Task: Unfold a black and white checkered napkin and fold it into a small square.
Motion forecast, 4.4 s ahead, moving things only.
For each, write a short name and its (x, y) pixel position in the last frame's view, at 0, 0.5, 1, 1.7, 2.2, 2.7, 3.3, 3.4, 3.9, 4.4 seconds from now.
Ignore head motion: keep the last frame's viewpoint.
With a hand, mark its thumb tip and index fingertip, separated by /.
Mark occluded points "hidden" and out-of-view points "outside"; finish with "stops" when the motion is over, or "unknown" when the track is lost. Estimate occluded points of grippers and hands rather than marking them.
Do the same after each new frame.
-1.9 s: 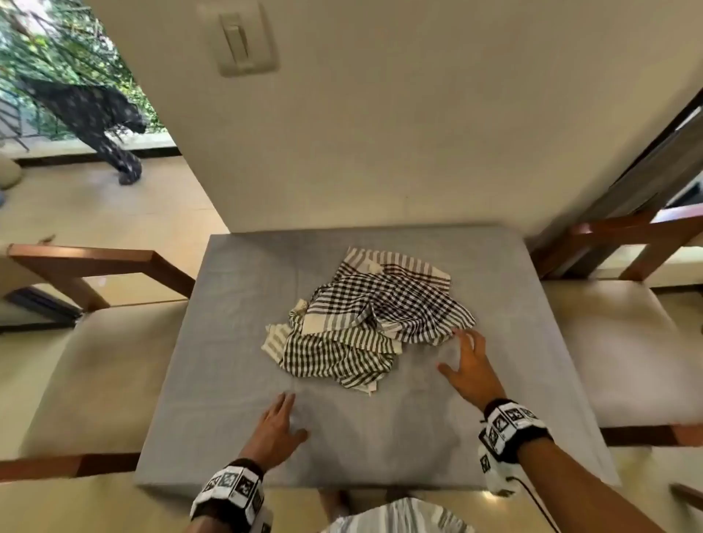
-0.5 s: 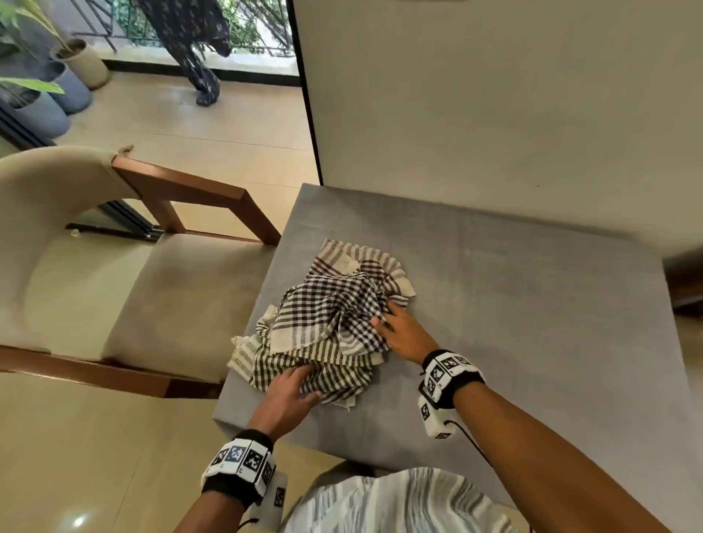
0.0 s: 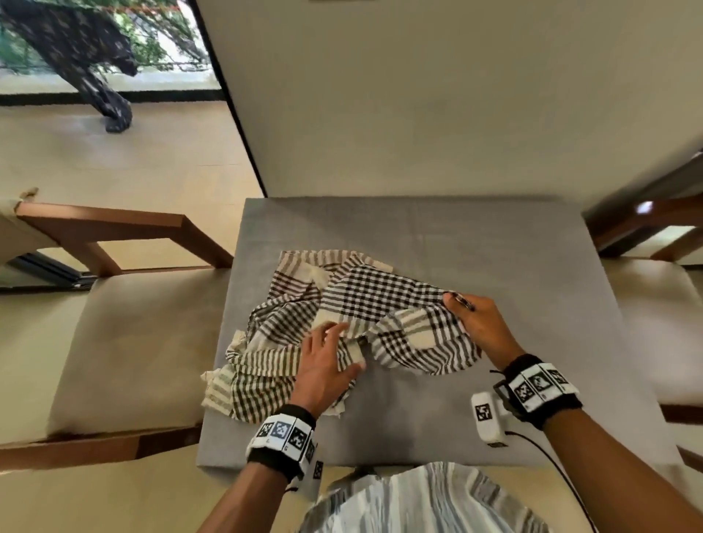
black and white checkered napkin: (398, 313) (466, 341) (491, 333) (564, 338) (527, 327) (522, 341) (529, 345) (529, 343) (530, 340) (534, 338)
left hand: (361, 363)/(349, 325) (467, 361)/(464, 357) (561, 340)/(554, 345) (512, 270)/(506, 269) (441, 345)/(433, 321) (437, 394)/(435, 379) (449, 395)/(443, 384) (447, 398)/(441, 386) (456, 373)/(454, 363) (467, 364)/(466, 354)
right hand: (444, 297)/(437, 301) (506, 354)/(498, 337) (552, 358)/(548, 346) (603, 291)/(605, 292) (529, 388)/(525, 368) (572, 416)/(568, 407) (517, 367)/(510, 349) (516, 359)/(507, 348) (516, 352)/(506, 345) (501, 280)/(495, 275)

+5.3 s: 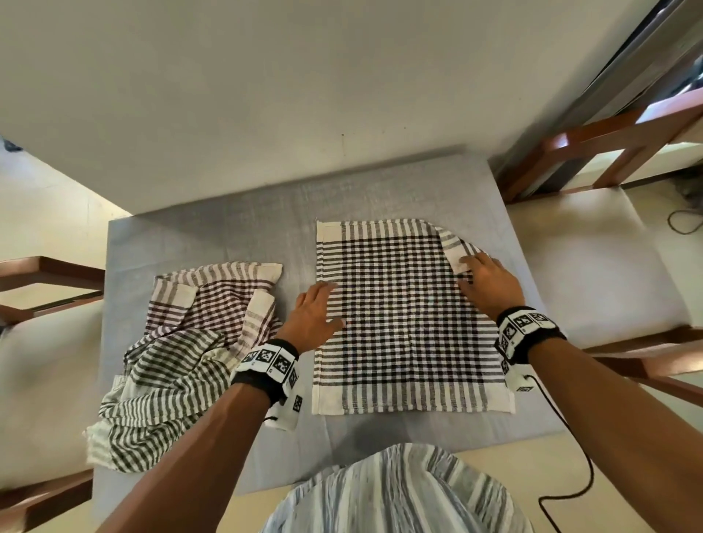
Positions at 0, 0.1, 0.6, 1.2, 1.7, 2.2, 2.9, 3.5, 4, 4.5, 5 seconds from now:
black and white checkered napkin: (406, 316) (406, 317) (406, 313) (405, 315) (411, 312) (412, 314) (408, 350) (410, 358) stops
left hand: (346, 322)/(335, 287) (342, 308)/(330, 269) (332, 259)/(320, 226) (333, 243)/(333, 231) (341, 244)/(339, 242) (322, 232)/(327, 221) (316, 354)/(322, 345) (317, 403)/(324, 400) (318, 419)/(324, 416) (317, 419)/(324, 409) (325, 423)/(326, 409)
right hand: (461, 282)/(466, 264) (459, 279)/(467, 262) (462, 265)/(466, 265) (470, 260)/(470, 254) (497, 234)/(493, 232) (499, 254)/(503, 255) (515, 351)/(516, 347) (511, 409)/(509, 404) (513, 415)/(509, 408) (501, 411)/(503, 402) (407, 430)/(402, 420)

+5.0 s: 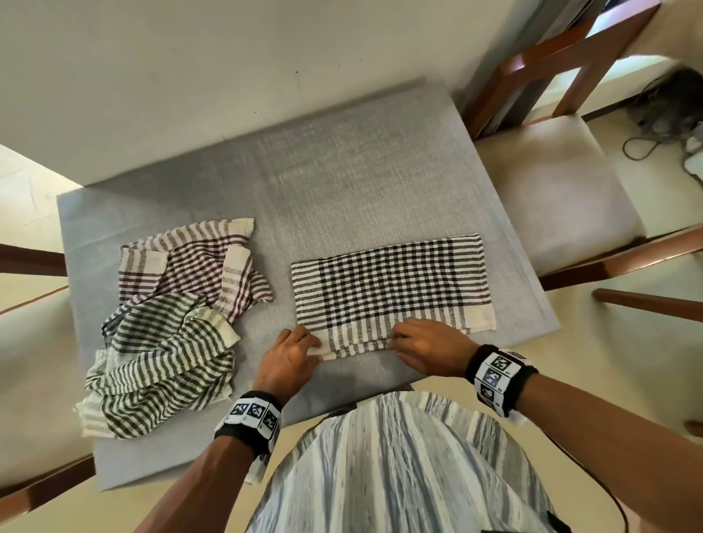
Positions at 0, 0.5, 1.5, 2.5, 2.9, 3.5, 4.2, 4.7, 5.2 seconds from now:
black and white checkered napkin: (392, 293) (389, 296) (393, 294) (385, 255) (388, 255) (391, 255) (384, 179) (385, 147) (382, 148)
left hand: (318, 362)/(317, 349) (308, 319)/(306, 311) (295, 266)/(297, 264) (303, 230)/(292, 222) (303, 227)/(285, 218) (306, 214)/(297, 225) (280, 156)/(276, 142) (262, 126)/(256, 116) (256, 133)/(254, 122)
right hand: (396, 354)/(391, 347) (421, 281)/(420, 273) (474, 231)/(472, 225) (467, 201)/(462, 200) (471, 210)/(464, 204) (466, 211)/(462, 204) (490, 140)/(488, 132) (505, 108)/(504, 93) (503, 102)/(506, 79)

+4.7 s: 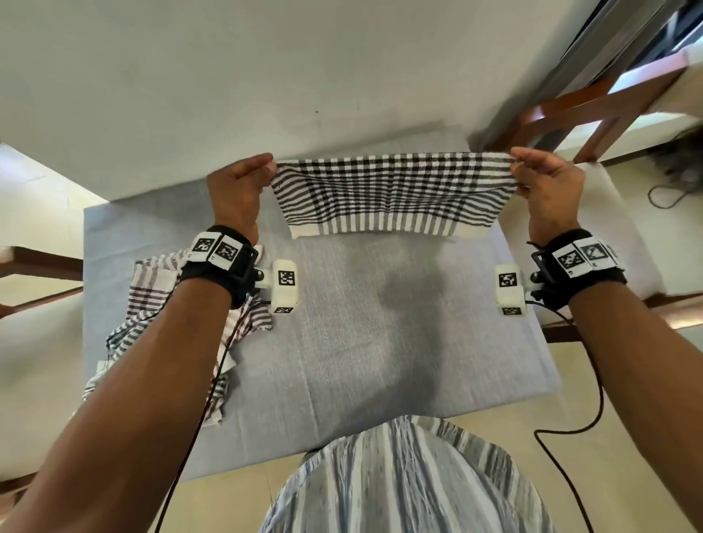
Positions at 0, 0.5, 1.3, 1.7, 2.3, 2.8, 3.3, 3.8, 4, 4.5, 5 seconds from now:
black and white checkered napkin: (392, 194) (389, 196) (398, 215) (384, 245) (384, 245) (384, 245) (372, 249) (357, 260) (357, 262) stops
left hand: (275, 169)/(270, 159) (268, 175)/(267, 165) (252, 180)/(245, 175) (287, 231)/(280, 217) (304, 291)/(295, 278) (314, 280)/(307, 278) (298, 284)/(294, 279) (276, 286)/(280, 278) (278, 288)/(272, 276) (284, 289)/(275, 280) (289, 293)/(275, 280)
right hand: (514, 168)/(512, 154) (511, 163)/(515, 141) (548, 168)/(553, 158) (475, 201)/(479, 188) (457, 298)/(456, 280) (396, 300)/(389, 285) (325, 292)/(311, 277) (286, 283)/(281, 276) (291, 271)/(288, 263) (293, 284)/(284, 272) (300, 294)/(284, 277)

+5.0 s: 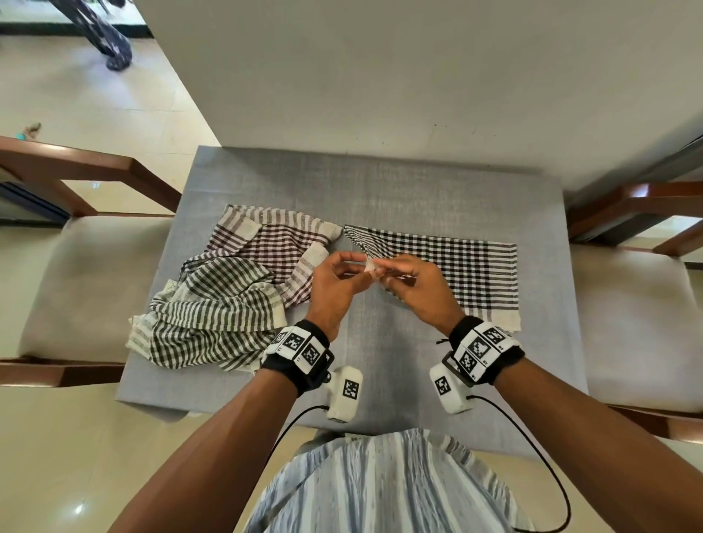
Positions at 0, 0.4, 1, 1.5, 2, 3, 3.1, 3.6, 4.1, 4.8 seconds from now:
black and white checkered napkin: (439, 273) (433, 293) (409, 292) (427, 241) (471, 189) (442, 233) (428, 262) (412, 330) (414, 321) (415, 303)
left hand: (376, 274)/(365, 259) (394, 288)/(400, 267) (367, 258)/(374, 238) (375, 172)/(376, 163) (436, 99)/(433, 95) (387, 262)/(397, 251) (375, 301)/(383, 293) (358, 386)/(366, 383) (367, 331)/(374, 327) (385, 253)/(388, 250)
right hand: (383, 279)/(374, 259) (399, 240)/(368, 214) (435, 212)/(427, 208) (508, 160)/(493, 163) (591, 118)/(585, 112) (510, 274)/(504, 265) (489, 313)/(483, 307) (449, 407)/(443, 406) (456, 350)/(452, 345) (461, 271)/(464, 268)

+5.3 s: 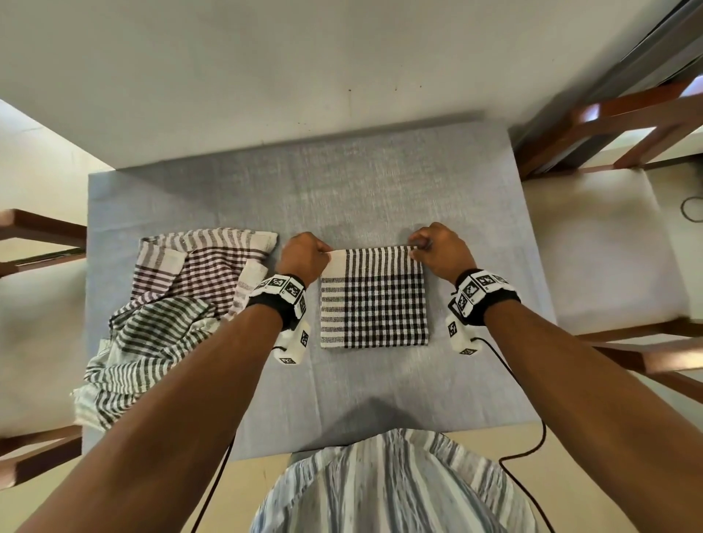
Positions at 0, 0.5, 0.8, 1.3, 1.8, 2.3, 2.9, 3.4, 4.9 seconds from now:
black and white checkered napkin: (375, 297) (377, 302) (383, 292) (389, 194) (379, 279) (382, 292) stops
left hand: (325, 252)/(330, 251) (330, 267)/(332, 257) (330, 267)/(341, 252) (334, 194)/(333, 183) (342, 331)/(347, 320) (360, 324)/(354, 310) (376, 282)/(360, 252) (383, 283)/(373, 252) (358, 348)/(343, 320)
right hand: (412, 253)/(412, 244) (410, 259)/(413, 252) (411, 247)/(409, 232) (446, 183)/(443, 172) (431, 315)/(424, 309) (418, 325)/(420, 312) (380, 283)/(390, 249) (386, 272)/(392, 240) (406, 330)/(405, 292)

